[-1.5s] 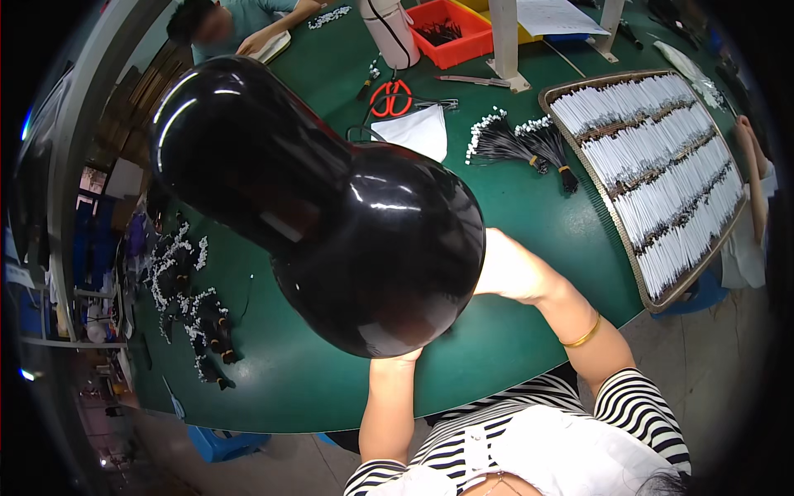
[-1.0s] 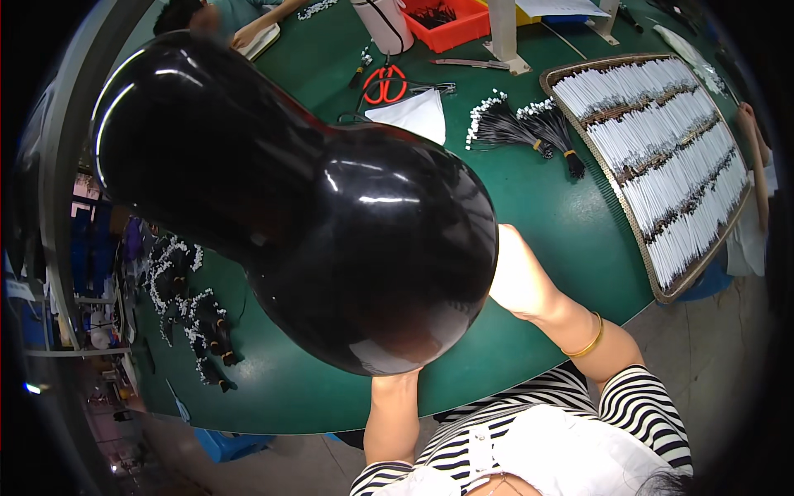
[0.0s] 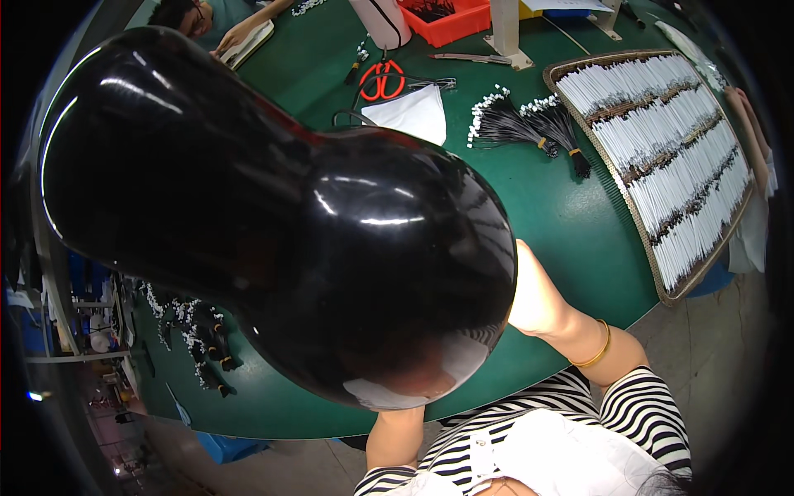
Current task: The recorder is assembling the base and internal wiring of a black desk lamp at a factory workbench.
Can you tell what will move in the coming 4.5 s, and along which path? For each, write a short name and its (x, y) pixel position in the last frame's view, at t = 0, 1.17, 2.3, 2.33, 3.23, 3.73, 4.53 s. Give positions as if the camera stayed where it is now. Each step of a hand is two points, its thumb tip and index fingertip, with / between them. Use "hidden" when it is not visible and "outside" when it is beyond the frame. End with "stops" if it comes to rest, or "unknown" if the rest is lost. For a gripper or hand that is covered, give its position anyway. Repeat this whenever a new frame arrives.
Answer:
left hand: (446, 307)/(443, 302) (449, 321)/(455, 293) (440, 324)/(447, 321) (441, 324)/(447, 321) (436, 323)/(429, 306) (435, 321)/(428, 303) (436, 323)/(440, 309)

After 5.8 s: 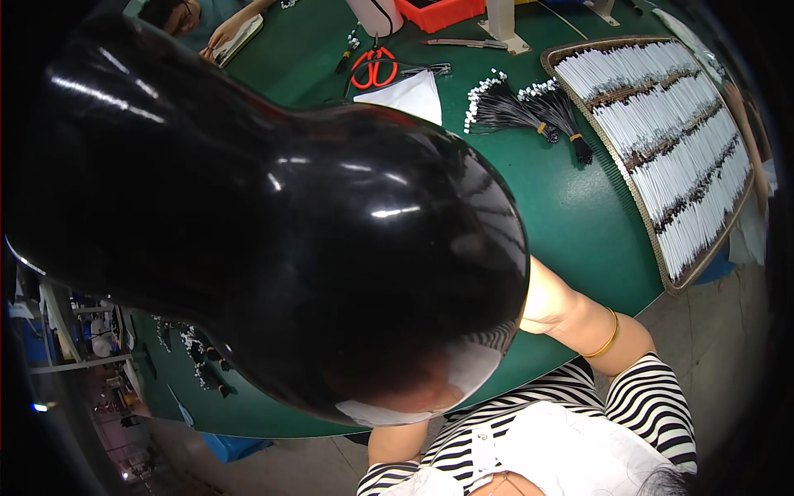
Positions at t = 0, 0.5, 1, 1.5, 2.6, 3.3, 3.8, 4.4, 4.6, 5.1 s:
left hand: (431, 313)/(428, 292) (452, 314)/(430, 276) (437, 311)/(434, 286) (446, 307)/(438, 274) (437, 306)/(436, 290) (427, 311)/(442, 307) (427, 306)/(443, 292) (442, 310)/(420, 293) (438, 309)/(420, 287) (440, 312)/(419, 286)
right hand: (464, 287)/(442, 269) (461, 304)/(456, 278) (465, 296)/(463, 275) (469, 300)/(461, 279) (470, 285)/(454, 269) (453, 300)/(437, 298) (456, 296)/(443, 295) (465, 305)/(452, 286) (463, 299)/(453, 286) (457, 307)/(447, 289)

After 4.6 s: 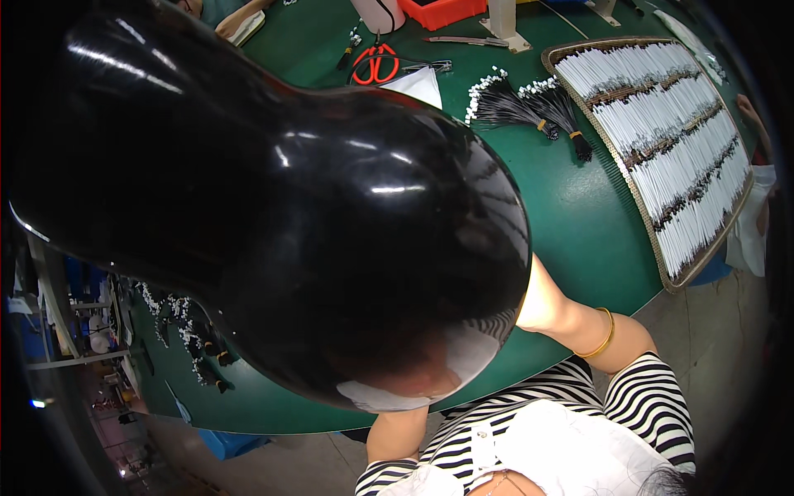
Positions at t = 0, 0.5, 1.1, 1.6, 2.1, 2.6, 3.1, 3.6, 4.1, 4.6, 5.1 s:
left hand: (436, 304)/(417, 282) (437, 307)/(416, 281) (432, 300)/(417, 276) (416, 294)/(416, 285) (423, 300)/(423, 296) (432, 306)/(433, 294) (432, 305)/(431, 298) (434, 306)/(419, 275) (434, 306)/(416, 267) (435, 301)/(424, 261) (427, 303)/(425, 268)
right hand: (461, 293)/(451, 280) (454, 301)/(444, 283) (465, 299)/(454, 276) (477, 289)/(453, 269) (475, 271)/(454, 252) (462, 280)/(447, 268) (456, 289)/(451, 280) (463, 284)/(457, 261) (462, 287)/(451, 264) (465, 288)/(457, 273) (467, 282)/(463, 267)

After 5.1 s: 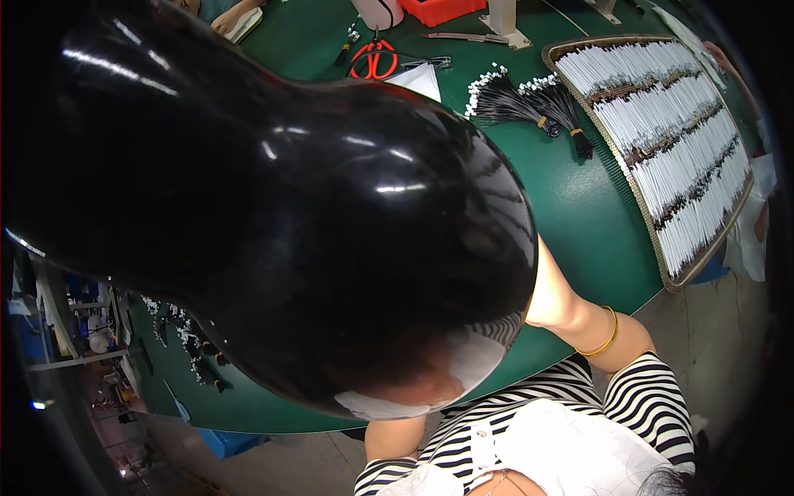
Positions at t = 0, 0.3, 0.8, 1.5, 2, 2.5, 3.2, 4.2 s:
right hand: (469, 281)/(465, 265) (467, 281)/(463, 259) (455, 296)/(443, 265) (458, 282)/(450, 265) (458, 285)/(441, 271) (455, 288)/(436, 280) (454, 296)/(446, 288) (457, 286)/(443, 273)

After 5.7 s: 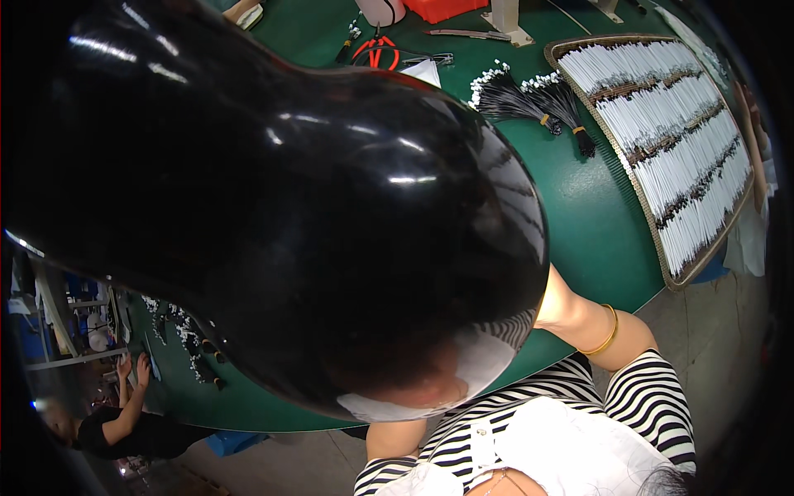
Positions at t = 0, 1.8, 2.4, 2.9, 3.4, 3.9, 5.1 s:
right hand: (458, 286)/(448, 274) (460, 291)/(452, 267) (463, 291)/(454, 270) (465, 293)/(459, 270) (463, 295)/(446, 266) (483, 275)/(467, 258) (466, 276)/(449, 266)

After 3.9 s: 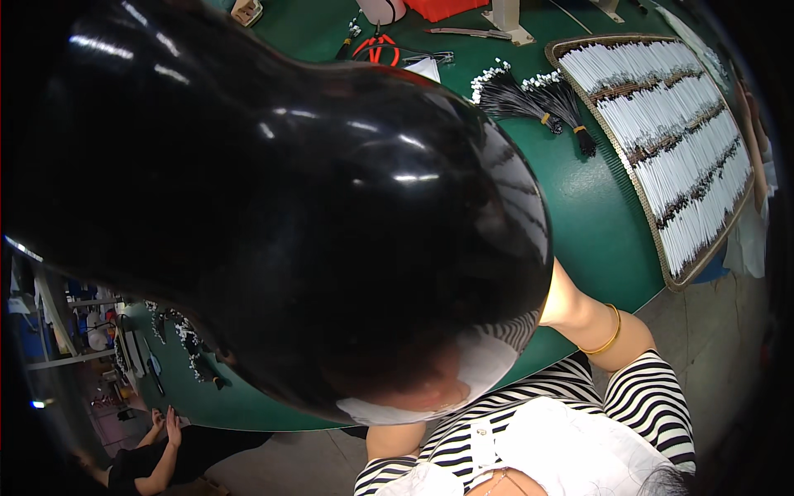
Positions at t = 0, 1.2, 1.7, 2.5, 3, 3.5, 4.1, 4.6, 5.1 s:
left hand: (436, 302)/(411, 265) (428, 317)/(414, 288) (429, 316)/(410, 277) (433, 311)/(415, 263) (427, 308)/(405, 266) (427, 311)/(412, 267) (429, 311)/(417, 265) (424, 311)/(417, 287) (442, 307)/(427, 269)
right hand: (475, 286)/(457, 267) (457, 286)/(438, 276) (459, 314)/(442, 273) (457, 290)/(453, 275) (451, 304)/(445, 286) (454, 304)/(447, 285) (457, 303)/(448, 282) (451, 300)/(459, 282) (455, 293)/(455, 282)

